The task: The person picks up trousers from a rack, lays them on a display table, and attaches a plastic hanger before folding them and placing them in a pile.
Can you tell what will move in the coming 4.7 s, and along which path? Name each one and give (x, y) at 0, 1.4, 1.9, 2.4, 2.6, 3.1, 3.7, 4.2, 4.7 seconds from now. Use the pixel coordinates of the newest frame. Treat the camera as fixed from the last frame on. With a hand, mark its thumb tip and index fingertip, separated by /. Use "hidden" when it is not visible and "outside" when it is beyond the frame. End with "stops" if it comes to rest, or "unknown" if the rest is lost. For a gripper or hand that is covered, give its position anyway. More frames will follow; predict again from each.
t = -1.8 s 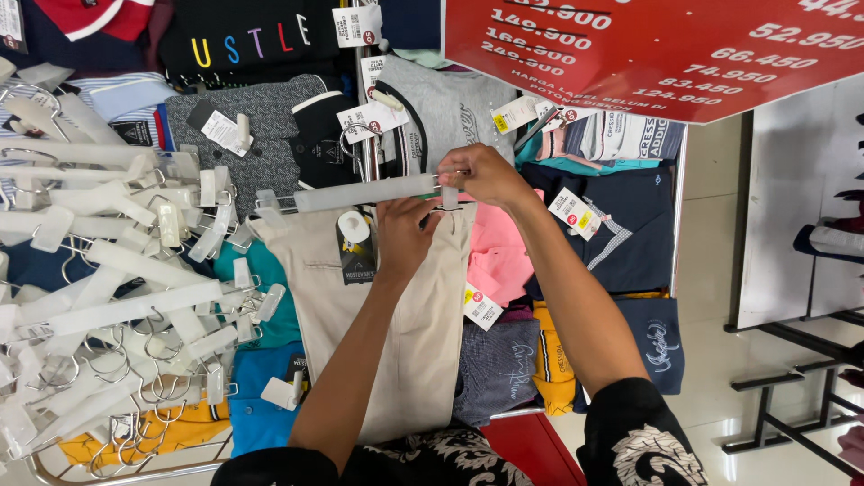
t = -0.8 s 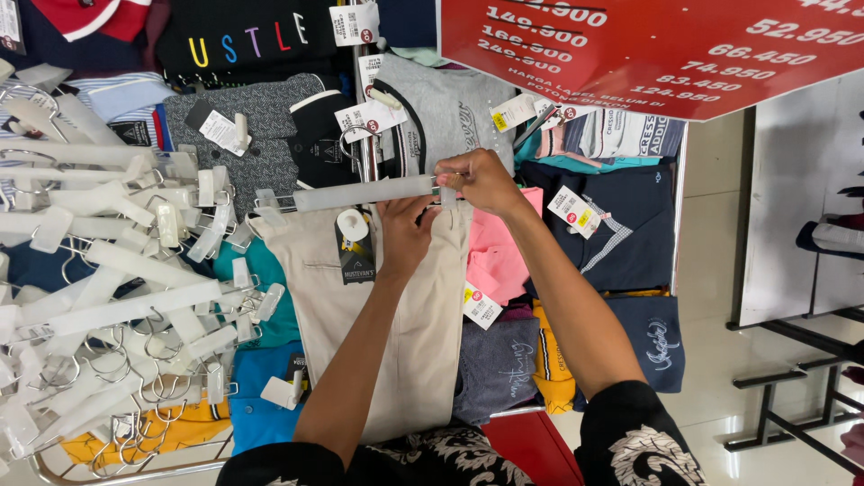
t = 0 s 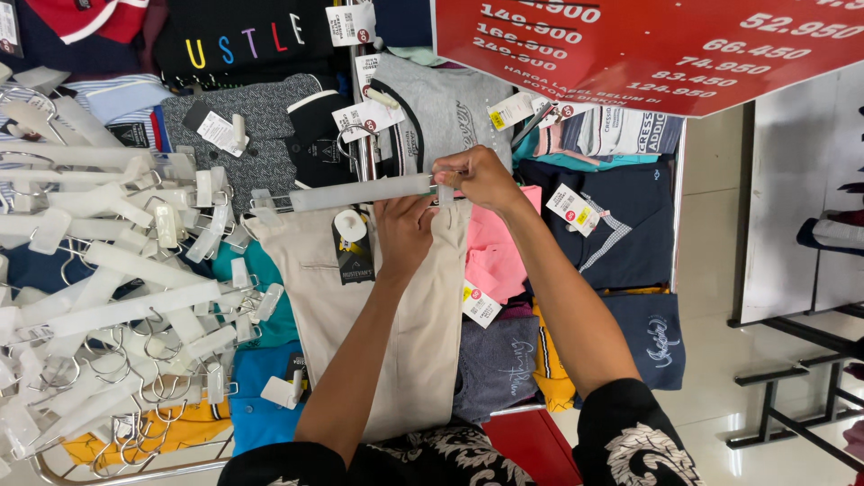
beige trousers: (378, 319) (378, 316) (385, 316) (383, 323) (374, 343) (356, 439) outside outside outside
white plastic clip hanger: (360, 192) (362, 184) (361, 182) (349, 191) (350, 220) (328, 397) outside outside outside
left hand: (442, 206)/(437, 197) (422, 207)/(423, 197) (312, 205)/(299, 193) (298, 229)/(251, 202) (281, 245)/(223, 212) (236, 390)/(209, 355) outside outside outside
right hand: (434, 177)/(430, 165) (433, 173)/(433, 179) (418, 182)/(414, 151) (389, 204)/(395, 185) (396, 230)/(401, 209) (410, 409)/(417, 377) outside outside outside

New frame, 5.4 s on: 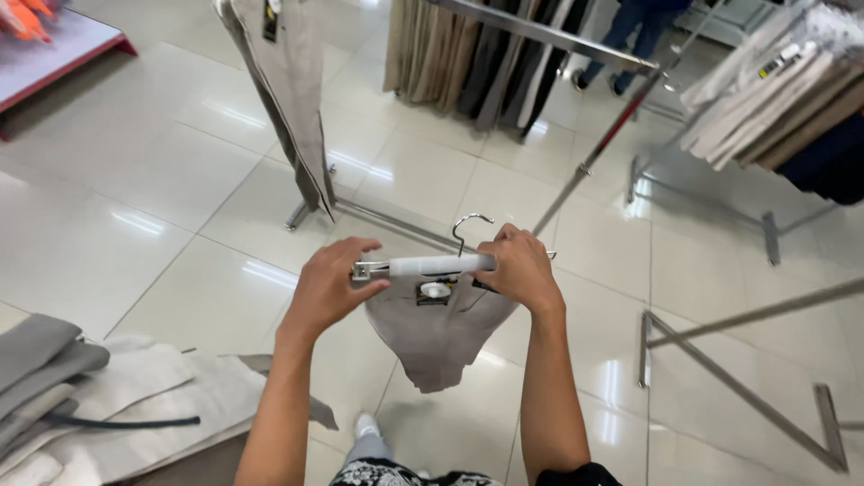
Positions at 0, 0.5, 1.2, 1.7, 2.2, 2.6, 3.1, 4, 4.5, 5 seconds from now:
beige trousers: (435, 328) (380, 208) (332, 98) (297, 73) (286, 51) (296, 46) (303, 43) stops
white plastic clip hanger: (441, 265) (379, 155) (327, 37) (296, 13) outside outside outside stops
left hand: (387, 282)/(379, 243) (338, 170)/(340, 153) (303, 45)/(295, 50) (277, 23)/(269, 27) outside outside (271, 9)/outside (278, 86)/(283, 56) (280, 88)/(286, 61) (286, 96)/(292, 72)
right hand: (477, 275)/(477, 261) (406, 155)/(399, 144) (347, 45)/(350, 11) (305, 24)/outside (288, 7)/outside (295, 6)/outside (309, 66)/(303, 37) (302, 114)/(313, 108) (298, 64)/(312, 57) (310, 106)/(321, 97)

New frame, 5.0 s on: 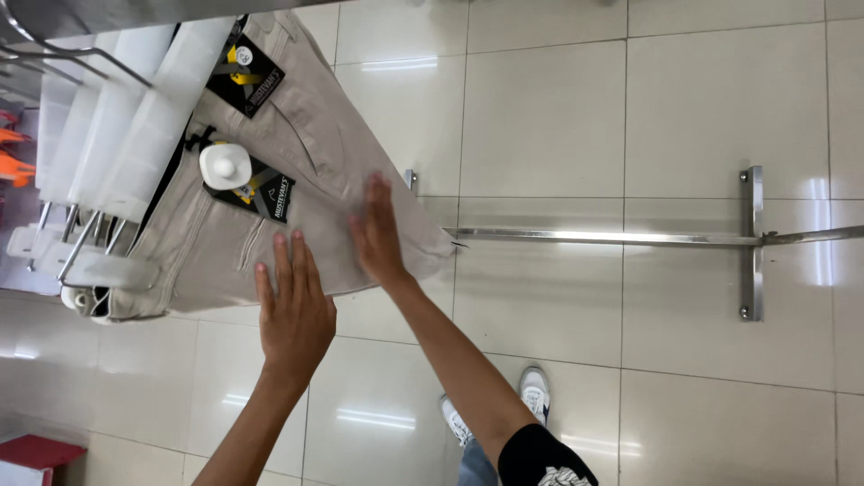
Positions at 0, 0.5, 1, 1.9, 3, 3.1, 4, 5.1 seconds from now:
left hand: (321, 288)/(304, 243) (323, 295)/(322, 258) (323, 295)/(327, 257) (360, 294)/(367, 285) (355, 274)/(357, 270) (347, 277)/(349, 274) (350, 284)/(347, 255) (443, 415)/(441, 413)
right hand: (362, 229)/(371, 197) (385, 273)/(404, 265) (393, 272)/(404, 251) (412, 228)/(431, 187) (383, 266)/(386, 240) (377, 280)/(379, 251) (353, 217)/(364, 190) outside

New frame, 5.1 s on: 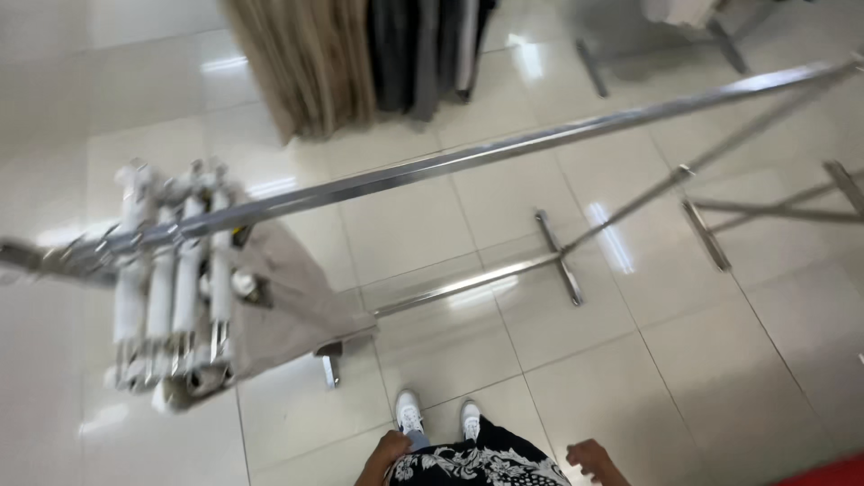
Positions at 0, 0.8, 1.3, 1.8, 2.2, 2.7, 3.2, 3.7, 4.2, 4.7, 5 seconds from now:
right hand: (562, 454)/(565, 465) outside unknown

